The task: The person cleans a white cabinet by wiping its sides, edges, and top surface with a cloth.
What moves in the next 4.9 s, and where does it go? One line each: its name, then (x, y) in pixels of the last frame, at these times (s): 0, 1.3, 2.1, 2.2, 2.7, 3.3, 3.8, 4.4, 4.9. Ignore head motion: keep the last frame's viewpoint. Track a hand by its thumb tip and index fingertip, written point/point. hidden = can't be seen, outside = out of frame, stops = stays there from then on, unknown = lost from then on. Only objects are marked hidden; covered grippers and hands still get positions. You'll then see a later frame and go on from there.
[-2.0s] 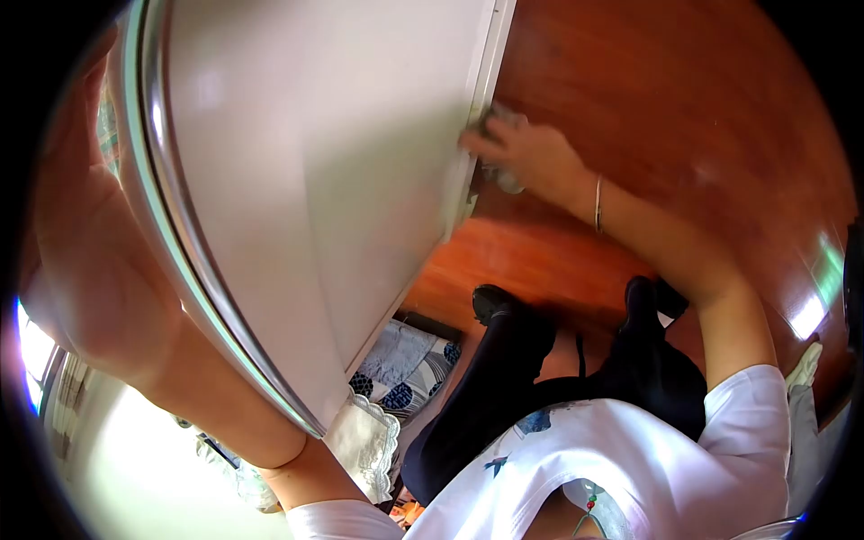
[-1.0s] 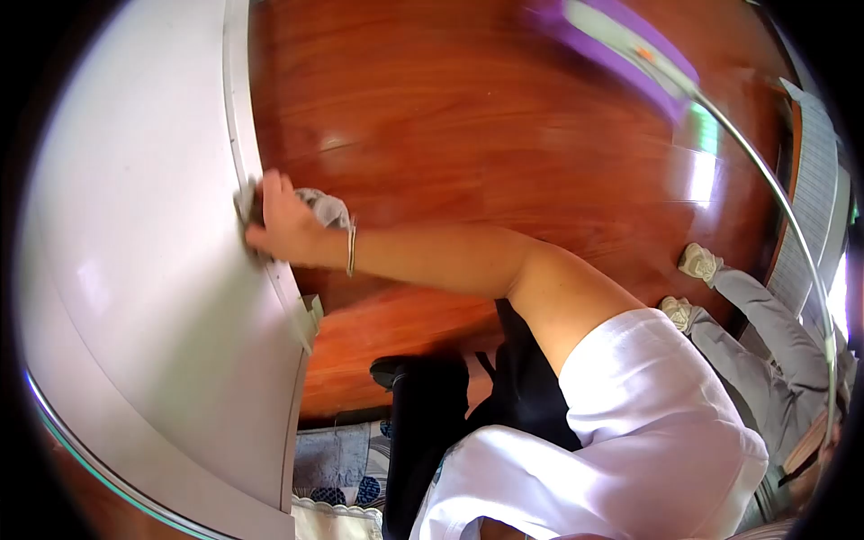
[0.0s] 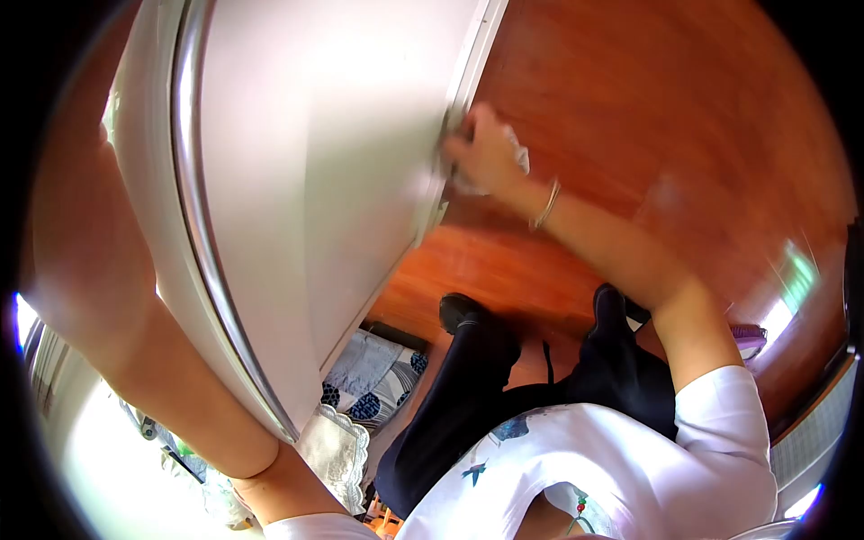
grey cleaning cloth: (475, 151) (499, 116) (492, 138) (495, 130) (540, 49) (539, 21) (538, 125) (474, 169) (519, 142)
right hand: (446, 142)/(466, 129) (491, 43)/(499, 28) (489, 123)/(466, 110) (469, 159)/(450, 150) outside outside (618, 59)/(571, 47) (455, 120)/(441, 115) (494, 109)/(484, 103)

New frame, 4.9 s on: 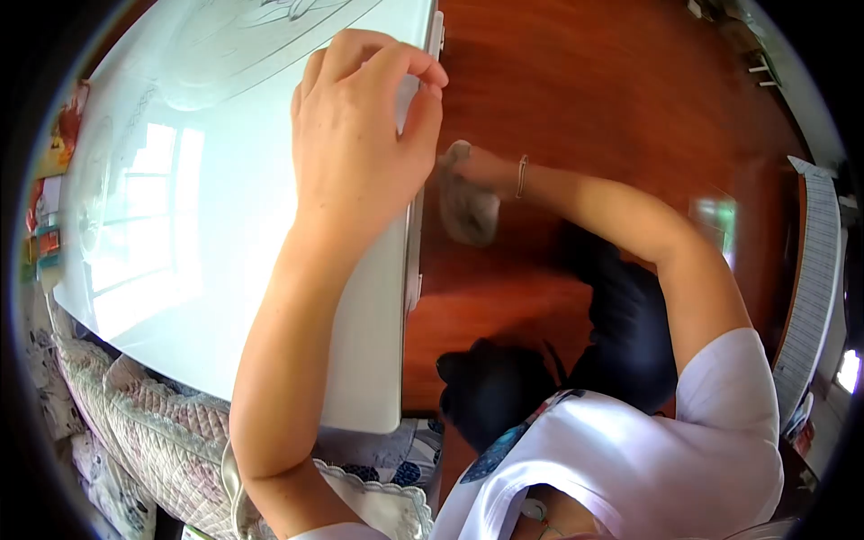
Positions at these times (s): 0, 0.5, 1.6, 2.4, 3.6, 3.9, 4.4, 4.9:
grey cleaning cloth: (467, 200) (431, 139) (446, 39) (470, 31) outside outside outside (450, 13)
left hand: (422, 85)/(428, 79) (407, 79)/(389, 41) outside outside outside stops
right hand: (448, 182)/(438, 182) (429, 178)/(419, 159) (443, 55)/(439, 35) (473, 14)/(454, 6) outside outside outside outside

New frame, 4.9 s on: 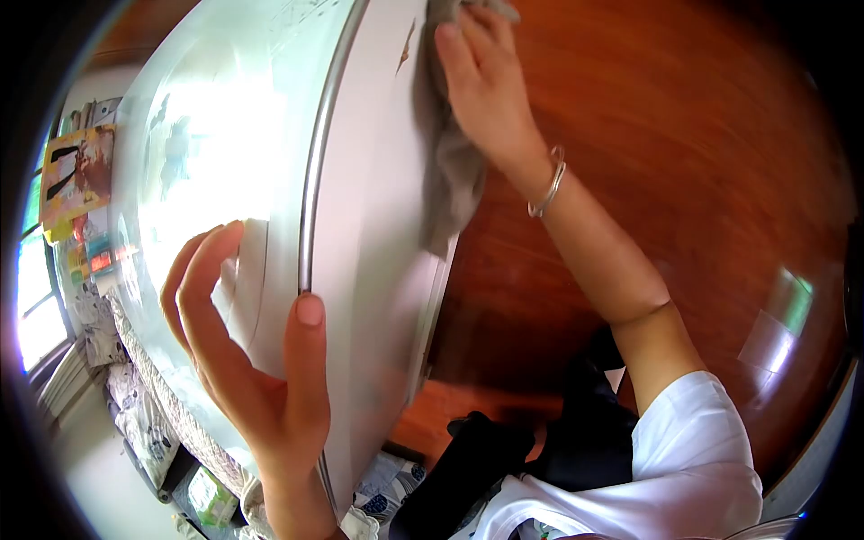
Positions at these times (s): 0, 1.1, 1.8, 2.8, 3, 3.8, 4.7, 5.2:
grey cleaning cloth: (455, 142) (403, 195) (418, 185) (373, 257) (369, 272) (366, 470) (351, 352) (355, 372)
left hand: (307, 292)/(237, 229) (293, 290)/(233, 231) (261, 302)/(230, 238) (194, 408)/(179, 376) (191, 399)/(178, 372) (181, 407)/(169, 385) (193, 485)/(176, 468) (320, 481)/(277, 451)
right hand: (432, 42)/(430, 21) (383, 220)/(386, 185) (404, 147)/(402, 111) (366, 276)/(356, 242) (360, 271)/(355, 241) (376, 482)/(356, 465) (365, 361)/(326, 308) (374, 377)/(350, 376)

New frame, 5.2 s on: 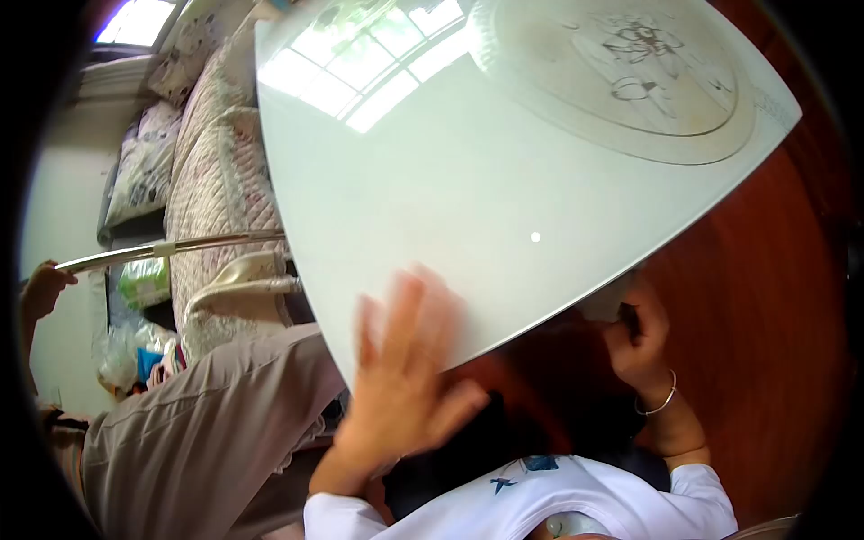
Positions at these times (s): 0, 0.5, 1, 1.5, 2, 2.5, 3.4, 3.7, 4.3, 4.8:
grey cleaning cloth: (607, 297) (578, 372) (759, 243) (694, 260) (707, 237) (712, 228) (709, 229) (708, 234) (713, 241) (711, 254)
left hand: (469, 377)/(462, 306) (568, 503)/(599, 492) (546, 497)/(551, 467) (628, 359)/(625, 286) (619, 364)/(619, 287) unknown
right hand: (612, 313)/(610, 297) (569, 373)/(582, 355) (733, 245)/(765, 230) (708, 232)/(737, 210) (695, 246)/(715, 220) (703, 243)/(717, 219) (698, 242)/(707, 222) (706, 235)/(712, 218) (700, 249)/(707, 233) (691, 260)/(701, 235)

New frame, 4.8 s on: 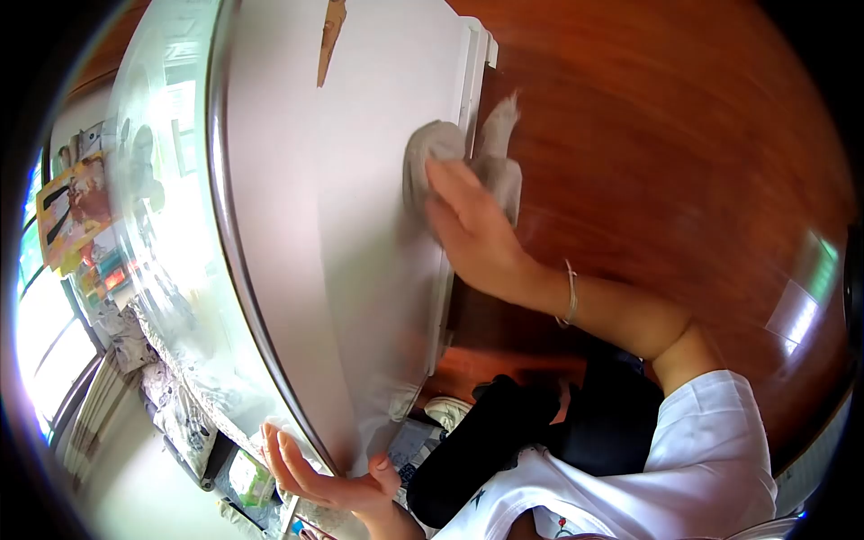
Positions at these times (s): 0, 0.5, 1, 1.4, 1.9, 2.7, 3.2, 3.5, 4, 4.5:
grey cleaning cloth: (459, 162) (424, 221) (382, 76) (485, 52) (485, 38) (443, 291) (513, 202) (526, 269) (573, 210) (567, 223)
left hand: (374, 454)/(284, 436) (361, 461)/(280, 437) (365, 466)/(289, 446) (308, 434)/(264, 426) (307, 427)/(259, 418) (301, 429)/(258, 420) (321, 475)/(276, 452) (331, 465)/(280, 448) (338, 462)/(284, 454) (337, 460)/(287, 453)
right hand: (435, 208)/(418, 168) (412, 276)/(402, 234) (386, 185)/(343, 94) (472, 108)/(459, 69) (449, 75)/(441, 42) (397, 311)/(384, 281) (479, 174)/(495, 181) (527, 337)/(524, 333) (571, 236)/(538, 208) (575, 256)/(527, 211)

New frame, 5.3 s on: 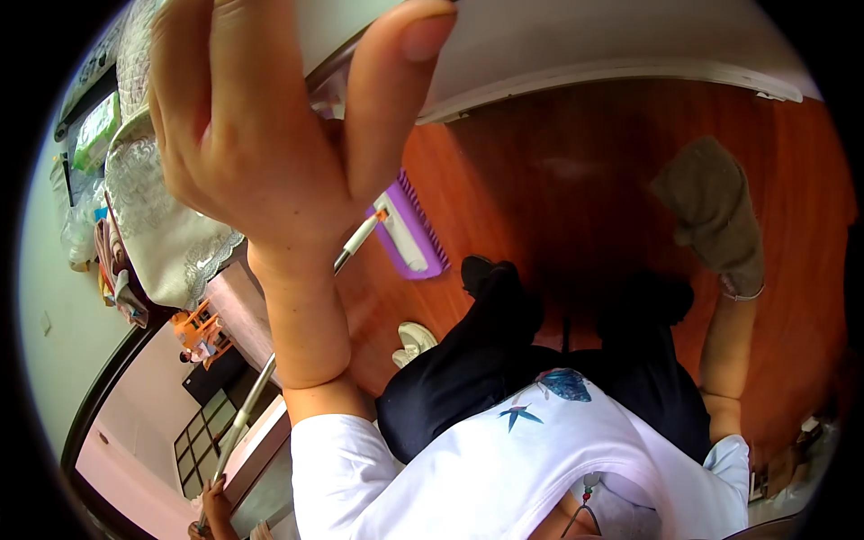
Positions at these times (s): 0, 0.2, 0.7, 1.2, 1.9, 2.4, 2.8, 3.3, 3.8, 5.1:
grey cleaning cloth: (711, 207) (716, 210) (757, 208) (741, 213) (775, 169) (632, 134) (699, 128) (769, 143) (762, 153) (772, 129)
left hand: (399, 35)/outside (485, 23)/outside unknown
right hand: (689, 219)/(701, 166) (697, 218)/(705, 176) (730, 201)/(732, 178) (712, 220)/(718, 173) (755, 115)/(765, 103) (612, 105)/(609, 91) (645, 96)/(653, 93) (744, 98)/(748, 101) (737, 103)/(743, 102) (761, 116)/(758, 122)

